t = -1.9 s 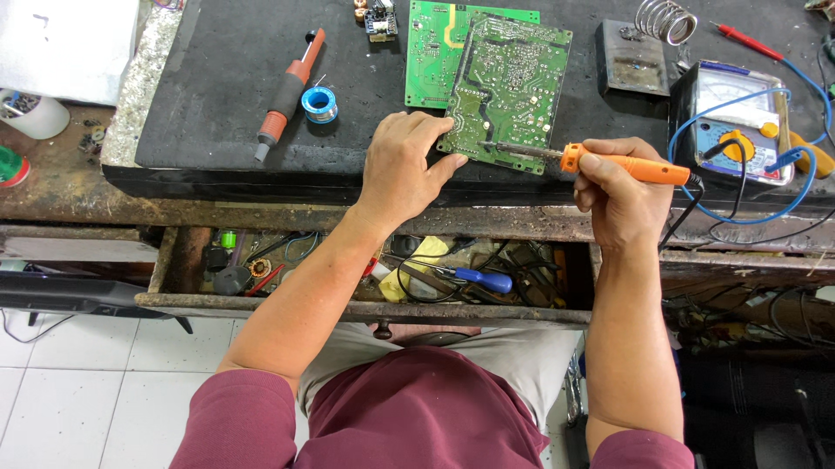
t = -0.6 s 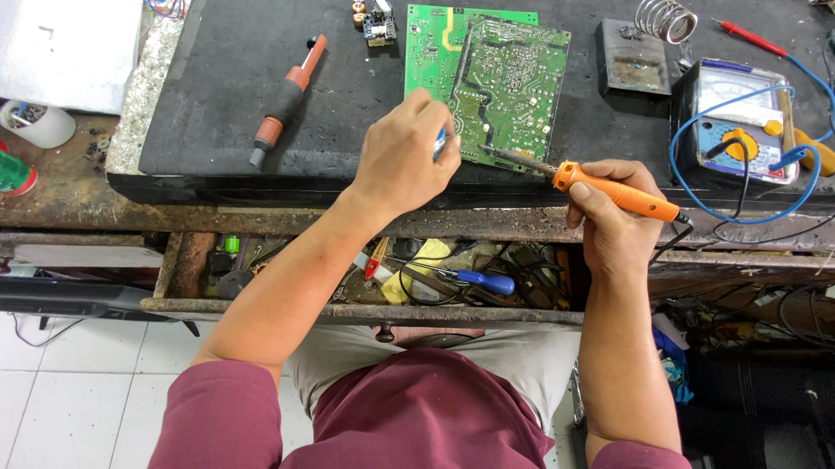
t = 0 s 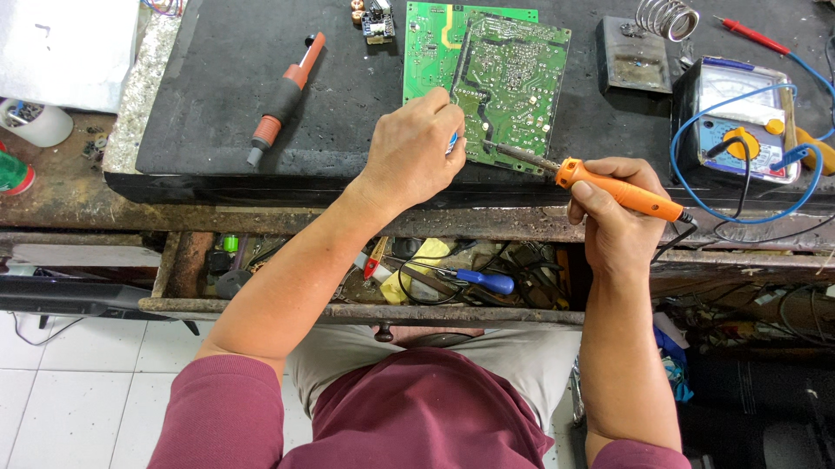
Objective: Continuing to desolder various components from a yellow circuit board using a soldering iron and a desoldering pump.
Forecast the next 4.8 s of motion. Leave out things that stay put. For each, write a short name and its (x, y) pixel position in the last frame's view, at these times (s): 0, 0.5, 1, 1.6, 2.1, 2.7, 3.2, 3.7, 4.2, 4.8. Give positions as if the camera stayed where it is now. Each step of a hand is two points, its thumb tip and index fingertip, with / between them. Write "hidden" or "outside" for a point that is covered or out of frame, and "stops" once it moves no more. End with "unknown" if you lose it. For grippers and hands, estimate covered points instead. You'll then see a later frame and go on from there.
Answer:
orange soldering iron: (586, 180) (583, 181) (590, 167) (591, 163) (587, 170) (587, 172) (585, 173) (582, 177) (576, 188) (577, 190)
blue solder wire spool: (453, 142) (452, 143) (451, 144) (448, 144) (449, 144) (447, 142) (448, 143) (404, 113) (360, 119) (360, 119)
red and black desoldering pump: (286, 99) (286, 99) (286, 99) (286, 99) (286, 99) (286, 99) (286, 99) (286, 99) (288, 87) (346, 74)
left hand: (459, 144)/(451, 140) (459, 145)/(451, 141) (459, 146)/(451, 141) (457, 138)/(449, 139) (457, 138)/(448, 139) (457, 137)/(448, 140) (458, 137)/(450, 140) (426, 113)/(410, 104) (314, 89)/(276, 72) (370, 77)/(361, 69)
right hand: (577, 183)/(593, 170) (574, 184)/(590, 169) (588, 165)/(596, 156) (589, 165)/(597, 159) (577, 184)/(595, 164) (576, 190)/(593, 168) (575, 190)/(592, 169) (571, 192)/(591, 172) (564, 201)/(580, 181) (564, 204)/(582, 186)

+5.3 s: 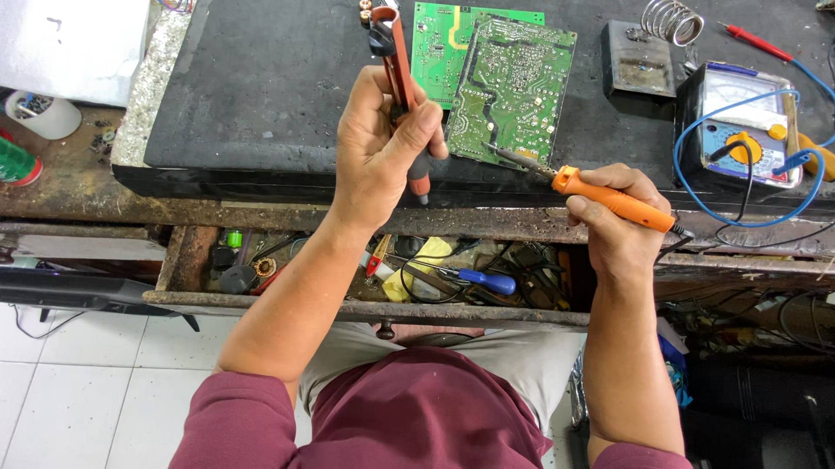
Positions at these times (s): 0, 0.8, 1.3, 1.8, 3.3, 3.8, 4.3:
red and black desoldering pump: (404, 111) (423, 87) (445, 67) (525, 66) (424, 88) (436, 89) (438, 92)
left hand: (434, 111)/(424, 107) (434, 77)/(447, 53) (455, 59)/(460, 45) (538, 89)/(536, 84) (447, 89)/(450, 76) (461, 92)/(461, 85) (465, 94)/(465, 86)
right hand: (572, 202)/(590, 185) (568, 204)/(589, 186) (562, 206)/(583, 187) (595, 198)/(612, 187) (580, 196)/(592, 187) (588, 191)/(600, 180) (588, 189)/(598, 182)

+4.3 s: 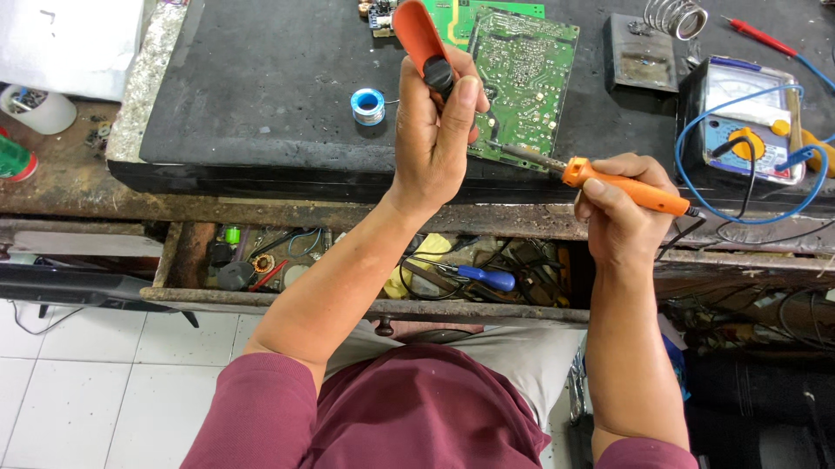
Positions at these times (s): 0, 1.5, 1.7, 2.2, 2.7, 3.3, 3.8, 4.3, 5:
orange soldering iron: (592, 177) (592, 170) (586, 180) (572, 198) (584, 202) (587, 194) (584, 188) stops
red and black desoldering pump: (441, 82) (442, 79) (438, 80) (433, 76) (498, 63) (429, 132) (427, 126) (430, 128) (356, 103)
left hand: (468, 85)/(468, 77) (469, 85)/(466, 78) (467, 84)/(465, 78) (457, 80)/(458, 77) (516, 99)/(519, 94) (428, 122)/(440, 172) (444, 135)/(434, 120) (446, 136)/(440, 125) (389, 115)/(362, 93)
right hand: (591, 183)/(601, 176) (589, 184)/(602, 169) (582, 192)/(596, 179) (567, 212)/(584, 198) (584, 212)/(600, 200) (589, 197)/(602, 186) (586, 188)/(596, 180) stops

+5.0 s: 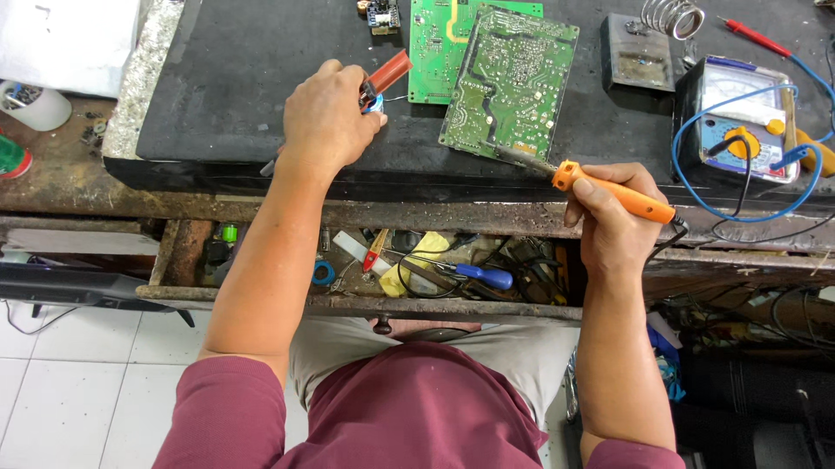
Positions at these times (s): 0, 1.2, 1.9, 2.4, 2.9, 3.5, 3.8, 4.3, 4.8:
orange soldering iron: (581, 182) (580, 187) (578, 188) (577, 187) (577, 188) (580, 187) (580, 187) (638, 187) (579, 181)
blue solder wire spool: (374, 104) (443, 123) (444, 127) (382, 98) (368, 104) (345, 113) stops
red and black desoldering pump: (355, 103) (441, 138) (442, 142) (374, 110) (382, 65) (434, 57) (439, 54) (529, 111) (415, 129)
left hand: (388, 115)/(361, 93) (448, 149)/(454, 114) (452, 153)/(454, 118) (403, 116)/(386, 85) (401, 74)/(382, 64) (456, 65)/(455, 40) (458, 57)/(459, 34) (555, 127)/(557, 120) (416, 106)/(441, 131)
right hand: (580, 183)/(588, 181) (579, 191)/(589, 183) (574, 194)/(585, 182) (575, 193)/(586, 181) (576, 191)/(586, 183) (578, 192)/(588, 182) (576, 192)/(588, 181) (644, 196)/(655, 190) (578, 184)/(590, 173)

